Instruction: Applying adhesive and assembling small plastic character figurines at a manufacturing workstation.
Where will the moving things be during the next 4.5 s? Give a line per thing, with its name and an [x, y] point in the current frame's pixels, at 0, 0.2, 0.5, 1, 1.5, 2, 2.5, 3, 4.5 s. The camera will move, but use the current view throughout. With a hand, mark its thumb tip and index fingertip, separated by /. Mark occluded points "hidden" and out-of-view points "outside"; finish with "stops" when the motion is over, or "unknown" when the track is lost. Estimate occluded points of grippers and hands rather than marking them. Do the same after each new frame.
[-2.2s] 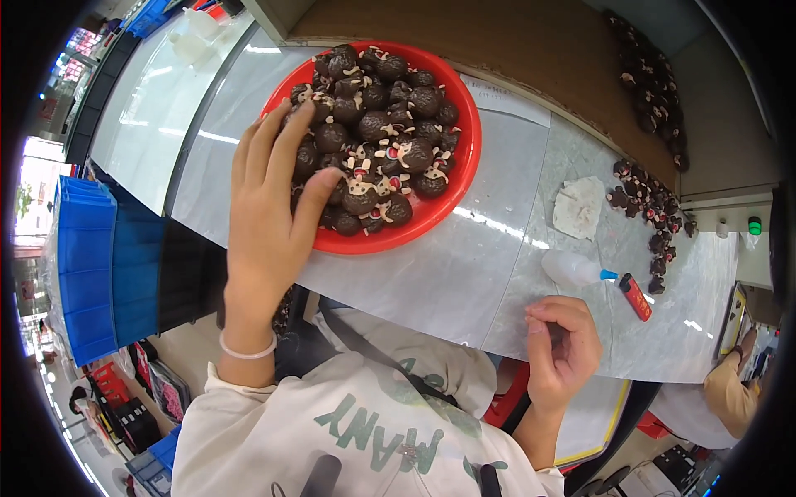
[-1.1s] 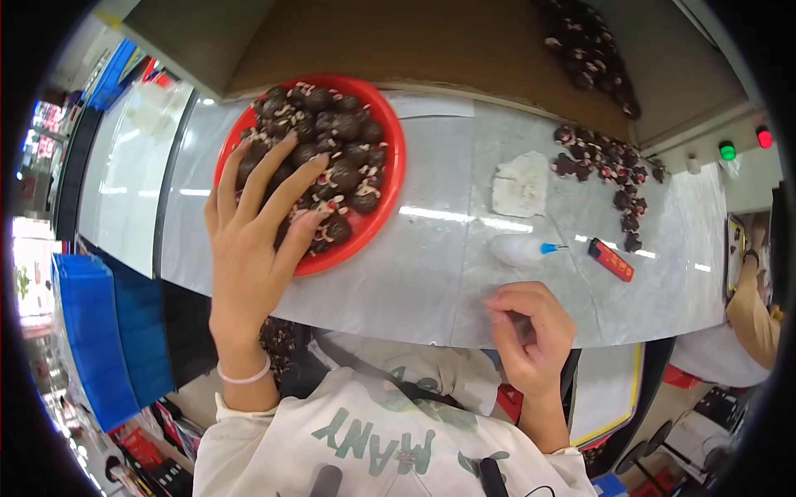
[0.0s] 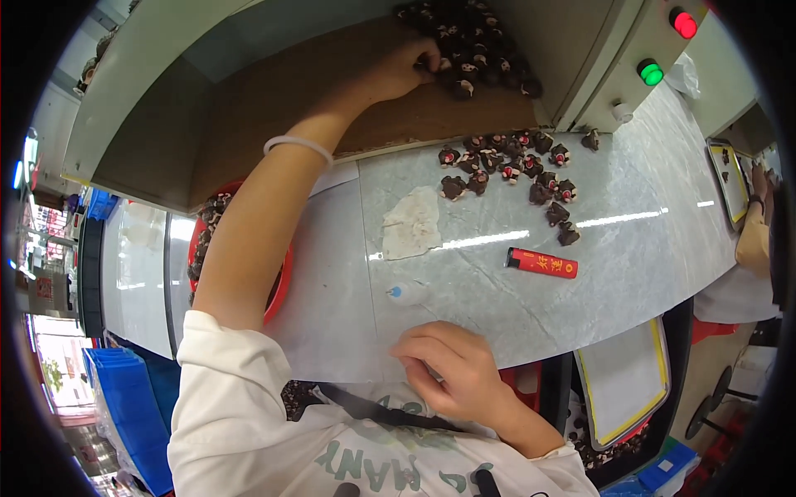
glue bottle with blue nozzle: [407, 294] [407, 294] [407, 294] [439, 307] [440, 332] [434, 330] [415, 333] [405, 352] [411, 285]
brown figurine head: [427, 61] [359, 68] [270, 296] [368, 343] [361, 341] [367, 337] stops
left hand: [433, 72]/[439, 67] [382, 73]/[384, 71] [265, 323]/[276, 278] [373, 365]/[381, 325] [365, 369]/[370, 314] [373, 366]/[379, 311] [377, 377]/[383, 323] [377, 375]/[383, 325] [377, 363]/[381, 321]
right hand: [416, 357]/[407, 351] [420, 361]/[409, 355] [451, 326]/[450, 301] [429, 322]/[448, 284] [443, 358]/[488, 277] [448, 342]/[482, 276] [437, 349]/[480, 271] [424, 395]/[479, 303] [542, 313]/[538, 275]

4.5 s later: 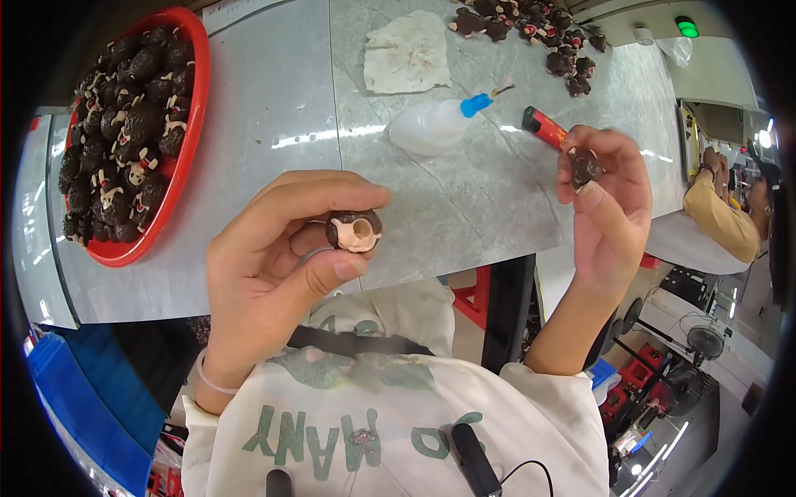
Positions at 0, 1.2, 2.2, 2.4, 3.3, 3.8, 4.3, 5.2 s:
red plastic plate: [139, 137] [139, 137] [139, 137] [139, 137] [139, 137] [139, 137] [139, 137] [78, 185]
heap of assembled brown figurines: [128, 137] [128, 137] [128, 137] [128, 137] [128, 137] [128, 137] [128, 137] [92, 167]
brown figurine head: [354, 230] [362, 251] [370, 247] [379, 258] [368, 221] hidden hidden hidden
brown figurine body with red bib: [585, 168] [414, 252] [399, 250] [395, 261] [370, 256] hidden hidden hidden
left hand: [370, 268]/[368, 191] [381, 314]/[364, 205] [402, 292]/[370, 199] [403, 297]/[376, 207] [392, 293]/[361, 179] [148, 169]/[126, 122] [99, 127]/[90, 98] [43, 202]/[50, 188]
right hand: [588, 193]/[583, 147] [412, 280]/[443, 236] [414, 275]/[444, 215] [414, 261]/[438, 227] [443, 250]/[441, 228] [519, 203]/[516, 189] [507, 198]/[503, 188] [513, 189]/[509, 181]

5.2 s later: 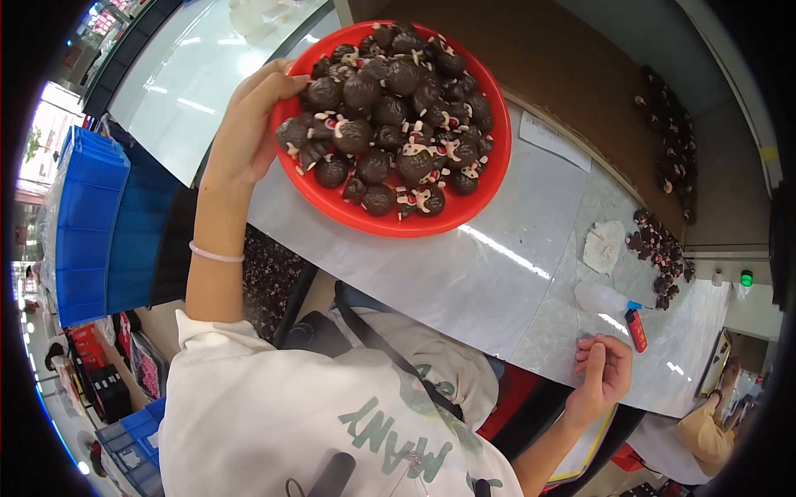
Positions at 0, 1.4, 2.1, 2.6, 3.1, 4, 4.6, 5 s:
red plastic plate: [392, 128] [248, 284] [197, 253] [296, 126] [353, 120] stops
heap of assembled brown figurines: [388, 122] [261, 264] hidden hidden hidden hidden hidden hidden
glue bottle with blue nozzle: [599, 299] [599, 299] [599, 299] [599, 299] [599, 299] [605, 292] [653, 348] [637, 332]
brown figurine head: hidden hidden hidden hidden hidden [568, 292] [561, 314] [561, 312]
left hand: [298, 75]/[311, 75] [233, 277]/[229, 279] [179, 293]/[172, 291] [204, 136]/[215, 116] [589, 79]/[598, 79] [568, 325]/[573, 278] [573, 340]/[565, 294] [569, 348]/[566, 294]
right hand: [600, 344]/[601, 338] [634, 315]/[633, 309] [635, 321]/[637, 314] [605, 331]/[606, 325] [596, 339]/[599, 335] [589, 307]/[613, 282] [643, 377]/[663, 330] [655, 348]/[645, 310]

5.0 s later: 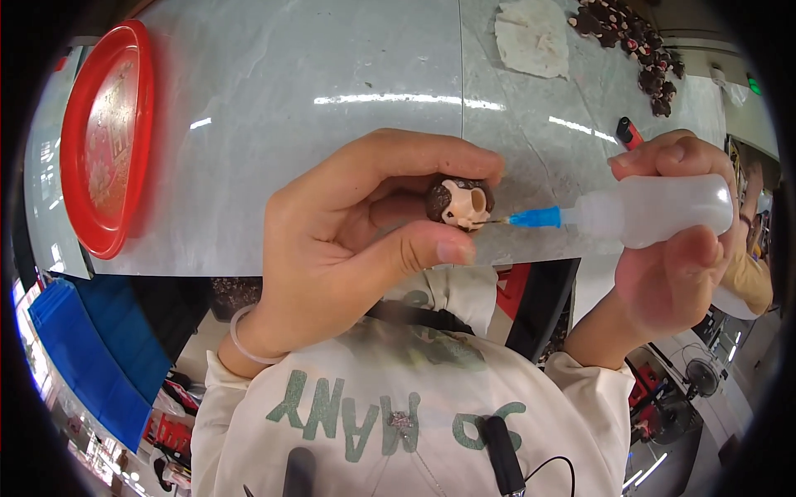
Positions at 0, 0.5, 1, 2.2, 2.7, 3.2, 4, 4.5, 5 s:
glue bottle with blue nozzle: [650, 210] [652, 223] [639, 257] [556, 112] stops
brown figurine head: [460, 203] [461, 206] [454, 207] [436, 202] [466, 213] [468, 240] [488, 184] [496, 207] [488, 210]
brown figurine body with red bib: hidden hidden hidden [686, 143] [582, 233] [509, 236] [514, 217] [504, 233] [484, 233]
left hand: [496, 281]/[467, 157] [495, 280]/[467, 158] [489, 269]/[461, 161] [456, 239]/[461, 157] [494, 278]/[465, 164] [480, 297]/[477, 197] [482, 239]/[472, 142] [454, 229]/[493, 160] [449, 229]/[496, 162]
right hand: [695, 246]/[646, 140] [671, 289]/[660, 164] [630, 356]/[681, 199] [681, 150]/[689, 127] [574, 269]/[611, 194] [488, 277]/[534, 210] [551, 227]/[551, 192] [532, 243]/[527, 198] [510, 238]/[527, 195]

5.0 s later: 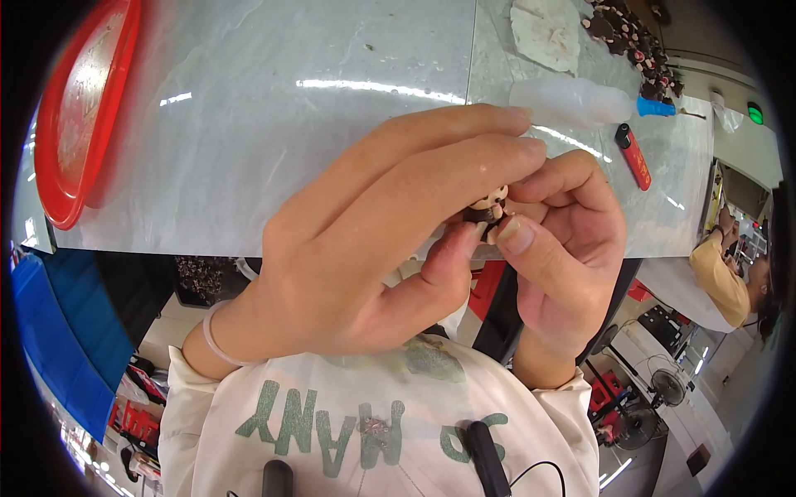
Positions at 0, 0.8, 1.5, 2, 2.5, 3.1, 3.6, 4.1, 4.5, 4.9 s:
red lighter: [633, 157] [633, 157] [633, 157] [633, 157] [633, 157] [630, 166] [704, 149] [664, 128] [658, 132] [662, 135]
brown figurine head: [488, 198] [482, 213] [400, 217] [68, 107] hidden hidden hidden hidden hidden hidden
brown figurine body with red bib: [490, 220] [493, 233] [406, 258] [124, 131] [69, 104] stops
brown figurine head: hidden hidden hidden hidden hidden outside [381, 134] [408, 164] [407, 166] [412, 175]
left hand: [446, 214]/[511, 141] [478, 255]/[515, 153] [412, 248]/[448, 170] unknown
right hand: [515, 228]/[532, 185] [528, 231]/[542, 186] [515, 243]/[529, 215] [538, 202]/[539, 190] [553, 221]/[561, 207] [628, 175]/[643, 157] [719, 165]/[682, 145] [689, 119]/[656, 162] [682, 110]/[655, 167] [688, 115]/[664, 171]

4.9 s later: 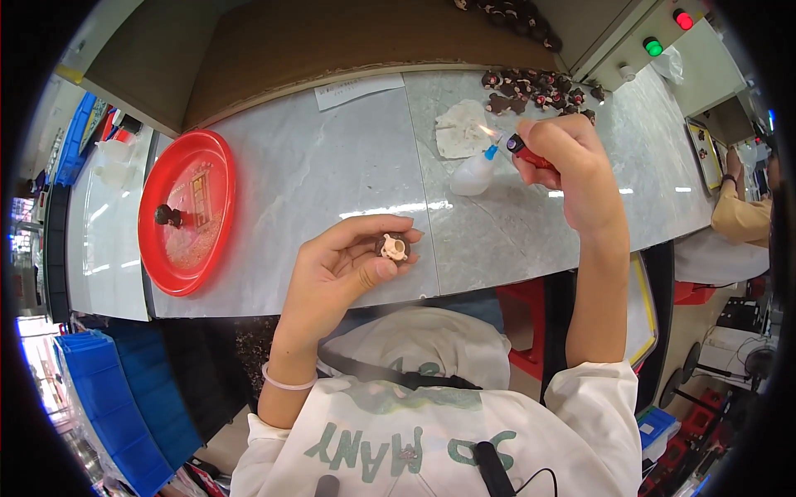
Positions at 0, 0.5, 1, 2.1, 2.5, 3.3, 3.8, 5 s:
red lighter: [530, 154] [530, 149] [611, 171] [544, 230] [531, 222] [525, 148] [531, 141] [618, 187]
right hand: [530, 129]/[539, 175] [526, 121]/[534, 175] [614, 176]/[611, 159] [597, 176]/[600, 168] [524, 233]/[534, 214] [533, 123]/[522, 154] [538, 108]/[526, 152] [471, 190]/[469, 167]

